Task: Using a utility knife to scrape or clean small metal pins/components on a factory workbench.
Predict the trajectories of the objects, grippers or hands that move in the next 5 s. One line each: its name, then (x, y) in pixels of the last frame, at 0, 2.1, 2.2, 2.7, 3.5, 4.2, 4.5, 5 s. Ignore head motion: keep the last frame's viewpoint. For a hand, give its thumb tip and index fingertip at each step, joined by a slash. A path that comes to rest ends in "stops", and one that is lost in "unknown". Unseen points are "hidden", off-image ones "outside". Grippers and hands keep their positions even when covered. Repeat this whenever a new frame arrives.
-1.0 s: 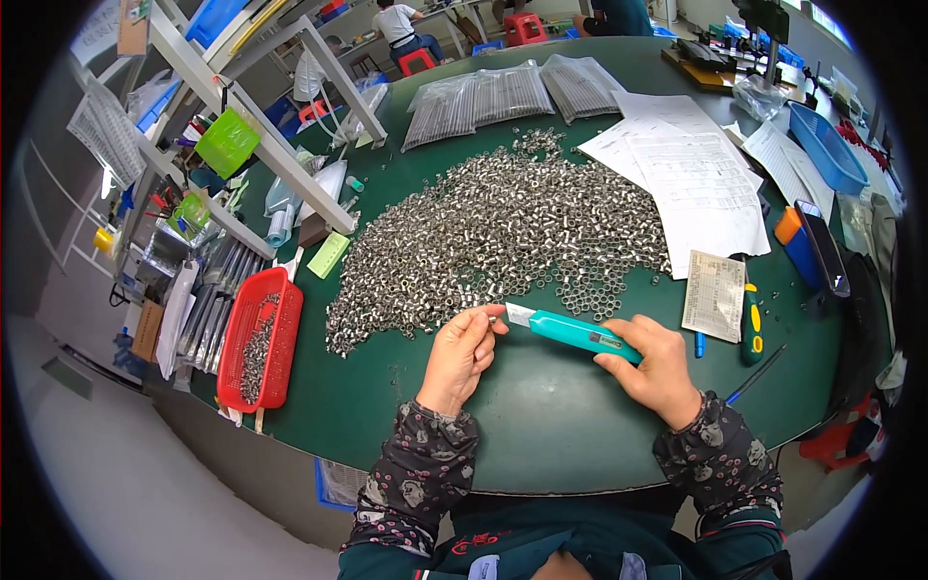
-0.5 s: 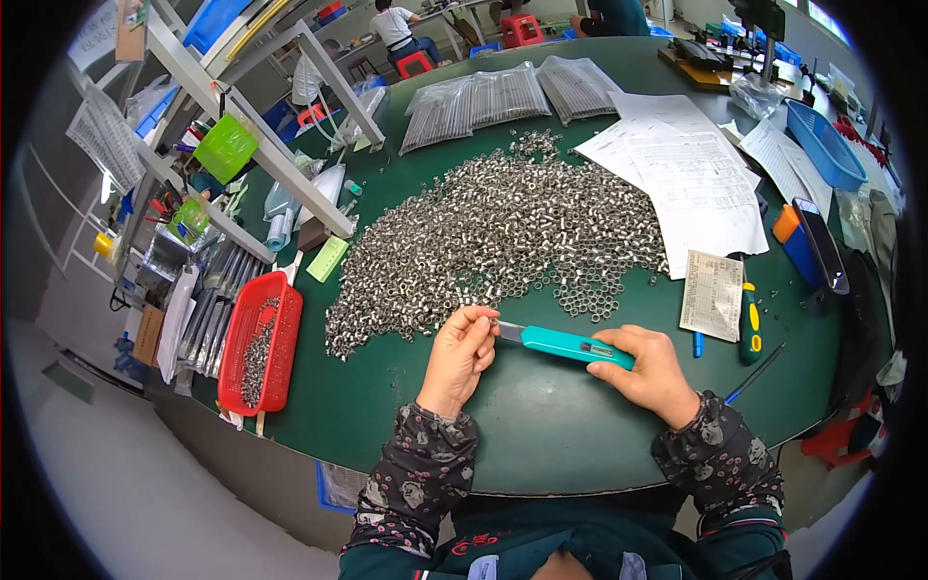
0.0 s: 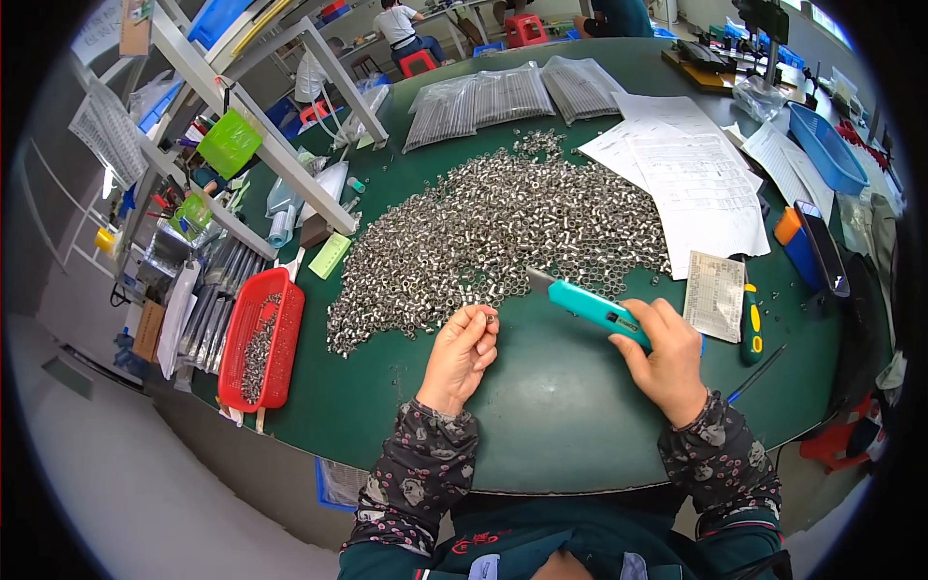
teal utility knife: (592, 307) (576, 337) (572, 345) (571, 349) (570, 349) (571, 354) (572, 349) (576, 342)
small metal ring: hidden (495, 310) (488, 312) (495, 324) (496, 331) (497, 346) (503, 349) (493, 314)
left hand: (480, 314)/(492, 314) (488, 317)/(495, 313) (478, 312)/(491, 312) (488, 315)/(498, 321) (489, 315)/(496, 329) (497, 326)/(490, 350) (503, 331)/(494, 352) (480, 315)/(489, 313)
right hand: (616, 345)/(627, 315) (598, 359)/(605, 333) (593, 371)/(597, 346) (593, 372)/(596, 349) (597, 369)/(600, 346) (604, 372)/(606, 345) (615, 362)/(612, 331) (600, 367)/(604, 338)

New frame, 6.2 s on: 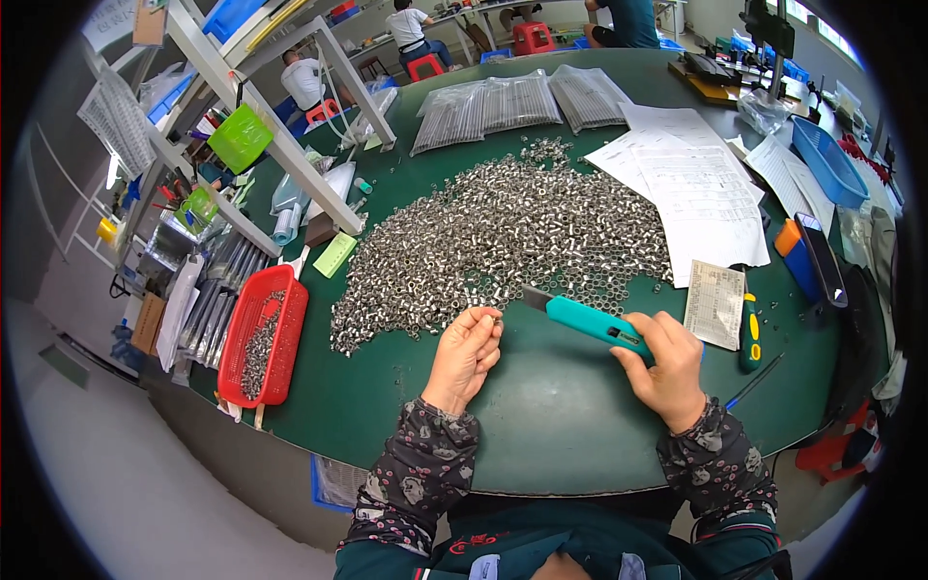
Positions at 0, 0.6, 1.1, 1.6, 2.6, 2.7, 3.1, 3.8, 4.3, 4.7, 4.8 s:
teal utility knife: (590, 320) (579, 346) (576, 351) (584, 334) (576, 349) (574, 350) (574, 351) (590, 323) (581, 341) (575, 351) (573, 353)
right hand: (617, 354)/(627, 327) (601, 371)/(607, 344) (597, 377)/(604, 354) (606, 363)/(616, 336) (596, 375)/(603, 355) (595, 374)/(604, 352) (595, 375)/(601, 356) (613, 356)/(623, 334) (605, 368)/(613, 342) (598, 374)/(604, 350) (597, 376)/(603, 352)

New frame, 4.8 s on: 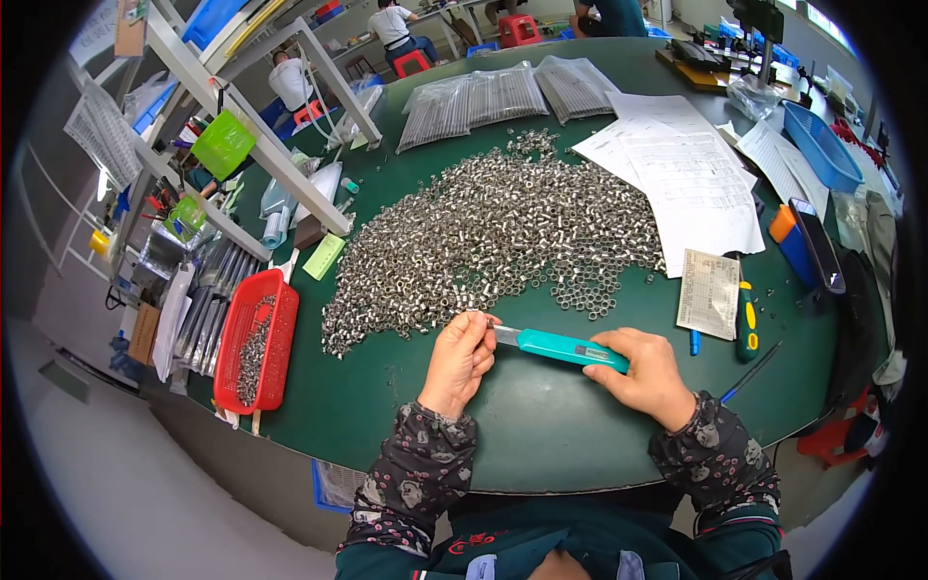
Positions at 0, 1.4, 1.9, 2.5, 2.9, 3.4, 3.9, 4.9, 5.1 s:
teal utility knife: (566, 348) (602, 287) (571, 335) (565, 345) (579, 334) (569, 340) (565, 349) stops
small metal ring: hidden hidden (487, 311) (491, 324) (481, 316) (487, 316) (491, 322) (490, 333) (492, 337)
left hand: (479, 314)/(493, 322) (553, 308)/(545, 304) (477, 313)/(488, 310) (481, 314)/(493, 324) (469, 310)/(486, 319) (478, 317)/(487, 308) (482, 320)/(492, 316) (484, 316)/(491, 333) (486, 319)/(488, 337)
right hand: (591, 371)/(596, 346) (623, 323)/(635, 298) (594, 360)/(602, 336) (591, 368)/(597, 344) (603, 353)/(610, 329) (592, 366)/(597, 343) (588, 372)/(590, 353) (592, 369)/(597, 346) (596, 368)/(601, 344)

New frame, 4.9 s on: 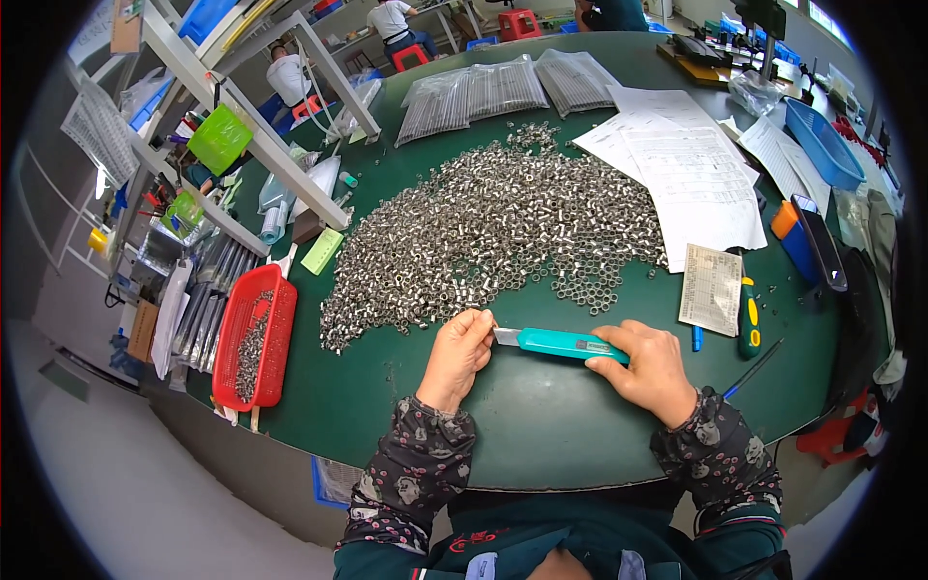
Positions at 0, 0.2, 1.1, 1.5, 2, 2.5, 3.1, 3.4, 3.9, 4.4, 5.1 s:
teal utility knife: (566, 344) (567, 345) (574, 330) (570, 338) (569, 341) (583, 310) (578, 327) (568, 341) (566, 341) (576, 327) (567, 344)
small metal ring: (490, 328) (492, 332) (486, 316) (490, 311) (494, 321) (488, 310) (483, 309) (488, 313) stops
left hand: (484, 311)/(491, 328) (486, 314)/(488, 332) (479, 312)/(490, 318) (483, 314)/(488, 307) (487, 318)/(492, 312) (481, 314)/(491, 307) (476, 311)/(487, 302) (481, 314)/(488, 305) (487, 316)/(495, 313) stops
right hand: (594, 365)/(598, 342) (597, 364)/(602, 339) (608, 355)/(612, 323) (595, 363)/(600, 343) (596, 362)/(601, 342) (614, 341)/(624, 314) (603, 353)/(610, 325) (595, 363)/(598, 344) (592, 364)/(603, 339) (599, 353)/(608, 331) (592, 366)/(598, 350)

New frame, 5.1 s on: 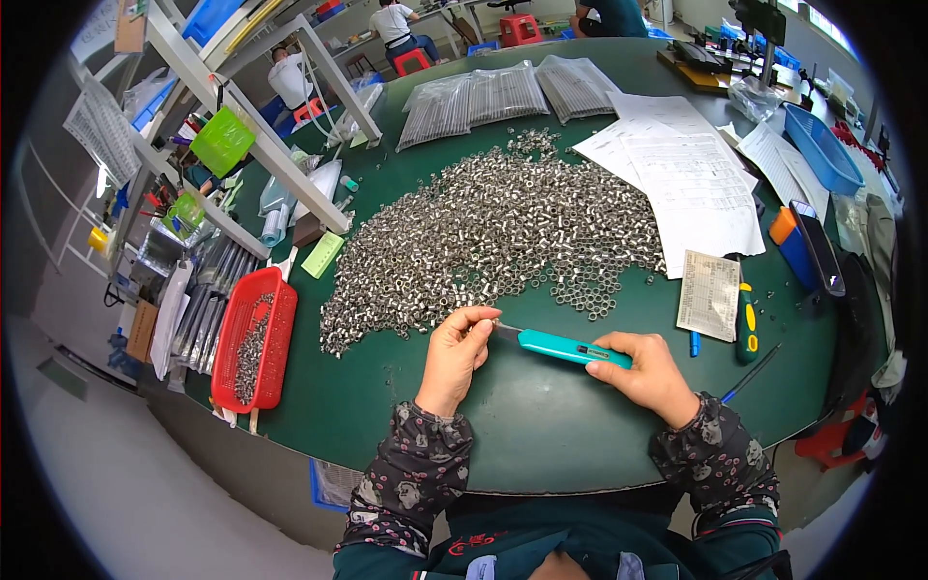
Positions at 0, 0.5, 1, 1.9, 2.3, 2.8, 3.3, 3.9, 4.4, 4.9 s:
teal utility knife: (566, 349) (582, 317) (607, 285) (585, 313) (572, 337) (568, 343) (565, 351) stops
small metal ring: hidden hidden hidden (500, 320) (484, 314) (492, 320) (492, 325) (491, 329) (490, 334) (491, 347)
left hand: (487, 322)/(495, 313) (478, 320)/(492, 315) (500, 303)/(507, 322) (496, 315)/(501, 309) (478, 317)/(485, 306) (488, 324)/(494, 313) (484, 322)/(491, 316) (484, 319)/(493, 326) (483, 319)/(491, 331) (487, 329)/(491, 347)
right hand: (590, 371)/(596, 355) (608, 348)/(620, 323) (626, 322)/(637, 302) (607, 339)/(616, 318) (592, 364)/(601, 342) (590, 369)/(596, 352) (590, 372)/(594, 357) (593, 369)/(599, 346) stops

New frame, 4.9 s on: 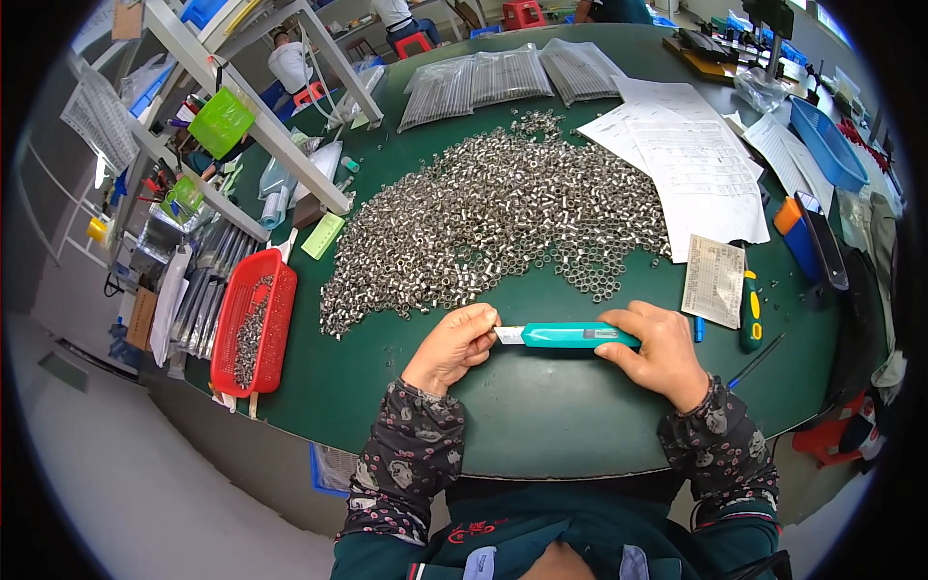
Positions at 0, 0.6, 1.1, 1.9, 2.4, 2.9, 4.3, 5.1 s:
teal utility knife: (570, 335) (576, 325) (569, 327) (569, 326) (587, 294) (579, 315) (575, 320) (586, 300)
small metal ring: (493, 328) (495, 313) (492, 302) (494, 308) (492, 299) (485, 295) (490, 299) (493, 304)
left hand: (490, 310)/(493, 328) (490, 306)/(498, 318) (490, 306)/(491, 295) (492, 308)/(493, 297) (486, 303)/(492, 296) (477, 298)/(486, 288) (485, 302)/(489, 291) (487, 306)/(498, 301)
right hand: (602, 350)/(608, 324) (614, 343)/(618, 314) (596, 348)/(599, 337) (597, 346)/(604, 329) (616, 327)/(625, 303) (601, 343)/(611, 323) (597, 346)/(607, 324) (609, 336)/(623, 310)

